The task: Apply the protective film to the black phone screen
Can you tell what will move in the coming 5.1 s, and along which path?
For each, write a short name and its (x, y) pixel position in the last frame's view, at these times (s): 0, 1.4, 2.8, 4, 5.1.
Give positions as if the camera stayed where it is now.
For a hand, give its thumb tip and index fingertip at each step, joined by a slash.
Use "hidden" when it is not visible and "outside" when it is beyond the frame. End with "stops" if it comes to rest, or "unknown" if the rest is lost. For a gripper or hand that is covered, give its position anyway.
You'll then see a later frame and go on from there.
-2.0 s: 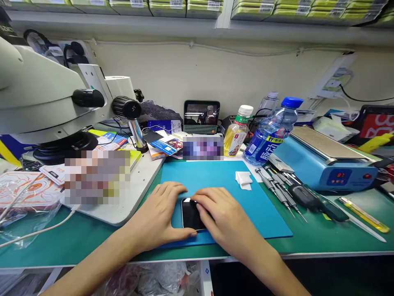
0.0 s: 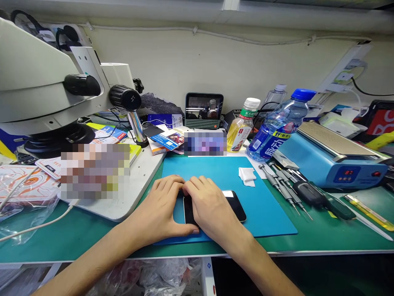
clear protective screen film: (213, 207) (213, 208) (214, 209) (213, 208) (202, 206)
left hand: (193, 228)/(187, 194) (196, 229)/(187, 193) (193, 227)/(187, 195) (196, 229)/(187, 195) (200, 233)/(186, 195)

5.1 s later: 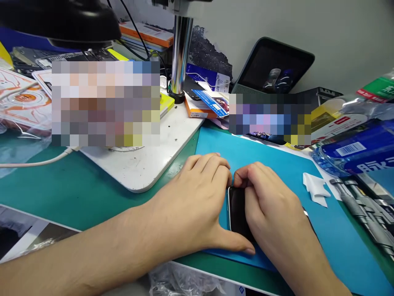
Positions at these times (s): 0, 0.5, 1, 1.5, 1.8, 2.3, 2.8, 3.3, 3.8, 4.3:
clear protective screen film: (270, 222) (264, 220) (270, 222) (270, 222) (268, 221) (266, 221) (262, 218) (261, 219) (262, 219) (266, 221)
left hand: (254, 258)/(235, 191) (255, 257)/(232, 192) (253, 253)/(230, 188) (254, 251)/(229, 187) (254, 249)/(229, 189) (254, 250)/(229, 189) (254, 248)/(231, 187) (254, 250)/(231, 187) (251, 247)/(231, 188) (251, 251)/(232, 190)
right hand: (251, 183)/(240, 189) (248, 183)/(238, 189) (245, 184)/(234, 190) (247, 185)/(233, 191) (248, 185)/(235, 191) (245, 184)/(233, 190) (245, 182)/(234, 188) (248, 183)/(238, 192) (248, 182)/(235, 189) (244, 179)/(235, 189)

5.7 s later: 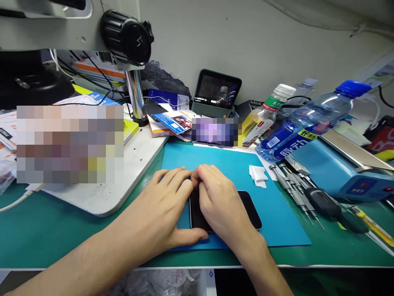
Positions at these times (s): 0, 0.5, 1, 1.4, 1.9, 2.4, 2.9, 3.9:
clear protective screen film: (224, 210) (228, 212) (231, 215) (230, 217) (228, 214) (230, 213) (233, 213) (233, 210)
left hand: (203, 235)/(196, 193) (199, 232)/(198, 194) (201, 225)/(205, 192) (204, 227)/(203, 196) (206, 229)/(203, 196) (206, 229)/(204, 192) (209, 232)/(203, 188) (211, 239)/(201, 194)
right hand: (204, 180)/(197, 188) (208, 181)/(202, 189) (212, 181)/(204, 187) (226, 177)/(209, 172) (230, 235)/(230, 181) (231, 234)/(230, 182) (234, 229)/(231, 183) (245, 218)/(246, 185)

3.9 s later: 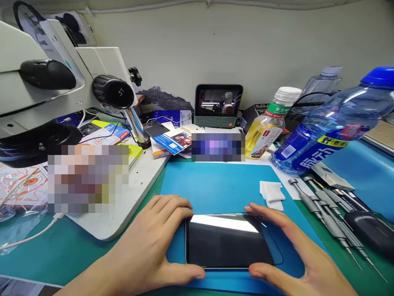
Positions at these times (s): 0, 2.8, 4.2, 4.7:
clear protective screen film: (231, 240) (222, 248) (224, 247) (227, 242)
right hand: (249, 251)/(251, 207) (244, 263)/(240, 214) (242, 272)/(236, 220) (245, 263)/(241, 218)

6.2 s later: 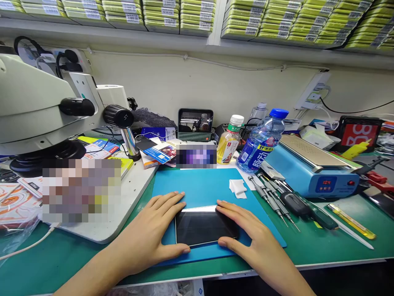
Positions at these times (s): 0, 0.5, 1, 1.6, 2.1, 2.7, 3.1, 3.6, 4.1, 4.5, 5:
left hand: (185, 244)/(188, 205) (184, 244)/(189, 205) (187, 248)/(184, 212) stops

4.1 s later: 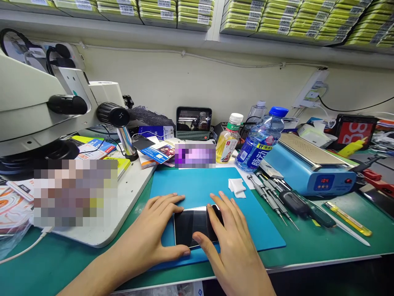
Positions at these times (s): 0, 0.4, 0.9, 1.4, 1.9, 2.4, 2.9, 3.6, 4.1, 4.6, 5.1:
right hand: (195, 232)/(204, 205) (179, 240)/(192, 207) (191, 234)/(189, 208) (208, 232)/(208, 202) (203, 241)/(204, 207) (188, 254)/(194, 210) (179, 262)/(186, 212) (190, 272)/(188, 223) (234, 248)/(224, 216) (203, 263)/(212, 220) (171, 280)/(189, 228)

